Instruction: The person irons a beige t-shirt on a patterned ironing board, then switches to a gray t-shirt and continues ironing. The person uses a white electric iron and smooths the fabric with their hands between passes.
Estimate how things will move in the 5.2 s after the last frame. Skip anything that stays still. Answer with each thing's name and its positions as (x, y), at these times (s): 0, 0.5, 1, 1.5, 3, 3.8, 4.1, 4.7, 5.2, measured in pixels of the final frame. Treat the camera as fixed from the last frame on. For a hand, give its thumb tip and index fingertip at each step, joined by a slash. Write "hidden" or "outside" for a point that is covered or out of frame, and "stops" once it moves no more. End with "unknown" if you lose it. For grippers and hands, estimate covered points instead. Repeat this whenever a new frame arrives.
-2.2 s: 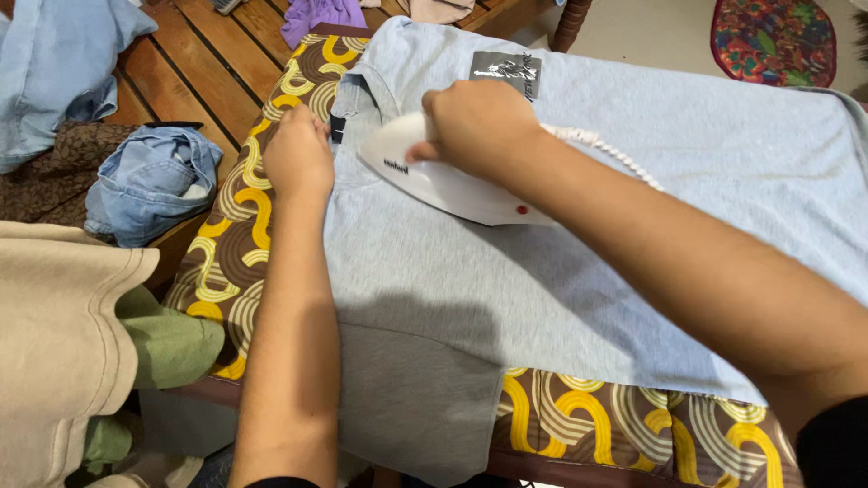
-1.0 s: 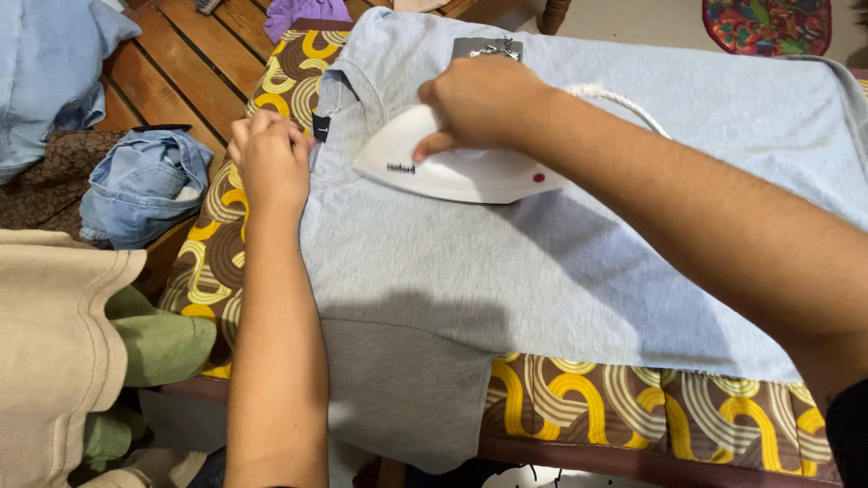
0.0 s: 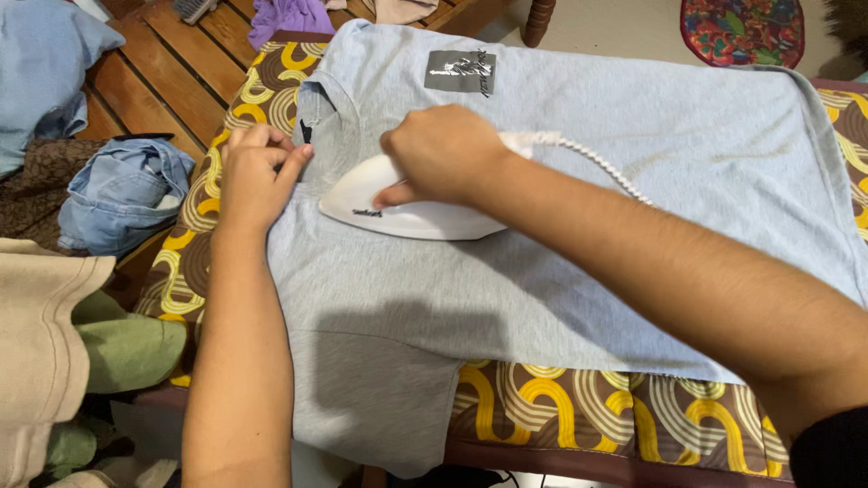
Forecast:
white electric iron: (423, 192) (408, 206) (513, 232) (516, 180) (592, 167) (856, 162) outside outside outside
left hand: (312, 152)/(295, 161) (292, 152)/(271, 165) (315, 137)/(305, 139) (353, 158)/(339, 124) (473, 177)/(439, 128) (547, 168)/(550, 149) (567, 150)/(564, 148) (556, 152)/(559, 143) (564, 143)/(565, 137)
right hand: (381, 210)/(414, 161) (367, 221)/(404, 171) (466, 228)/(519, 188) (468, 165)/(522, 132) (547, 151)/(606, 124) (850, 116)/outside outside outside outside

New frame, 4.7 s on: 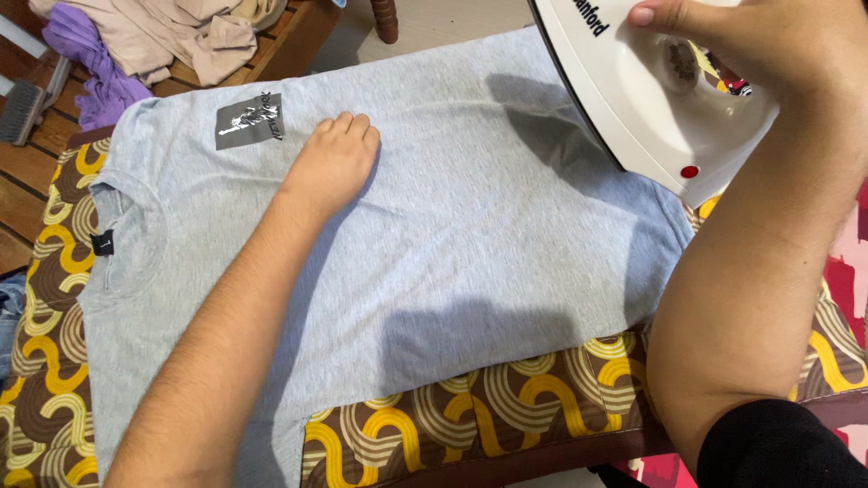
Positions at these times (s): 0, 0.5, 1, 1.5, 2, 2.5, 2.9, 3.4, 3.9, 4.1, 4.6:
white electric iron: (658, 81) (641, 78) (767, 76) (844, 95) (494, 184) (365, 174) (464, 186) (293, 209) (336, 210) (406, 193) (403, 187)
left hand: (362, 152)/(363, 142) (364, 142)/(363, 135) (614, 351)/(628, 243) (658, 306)/(684, 255) (325, 224)/(296, 174) (275, 234)/(234, 181) (266, 235)/(219, 180) (189, 233)/(161, 194) (189, 239)/(152, 201) (189, 239)/(149, 203) (281, 245)/(233, 192)
right hand: (639, 18)/(691, 20) (623, 27)/(685, 27) outside/(760, 32) (831, 7)/(826, 48) (464, 177)/(482, 112) (317, 174)/(349, 133) (432, 198)/(461, 153) (257, 224)/(287, 175) (309, 233)/(335, 173) (383, 217)/(411, 164) (377, 208)/(412, 152)

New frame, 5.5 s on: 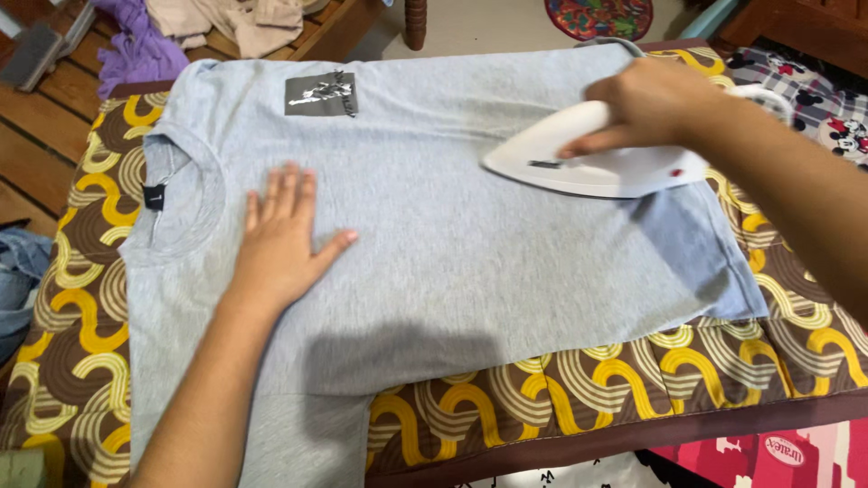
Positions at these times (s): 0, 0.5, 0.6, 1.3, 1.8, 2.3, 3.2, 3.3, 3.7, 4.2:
white electric iron: (597, 153) (527, 142) (571, 139) (596, 149) (609, 155) (692, 165) (674, 203) (657, 221) (552, 238) (540, 161)
left hand: (359, 234)/(307, 170) (385, 242)/(350, 177) (382, 244)/(347, 179) (419, 216)/(400, 164) (416, 213)/(396, 165) (415, 211)/(395, 164) (390, 217)/(374, 173) (389, 219)/(374, 172) (382, 218)/(362, 169) (361, 215)/(337, 167)
right hand: (572, 164)/(606, 125) (495, 149)/(531, 109) (538, 143)/(574, 104) (558, 143)/(604, 118) (572, 149)/(621, 127) (654, 159)/(700, 138) (642, 210)/(681, 184) (633, 228)/(662, 200) (517, 243)/(565, 216) (501, 152)/(545, 126)

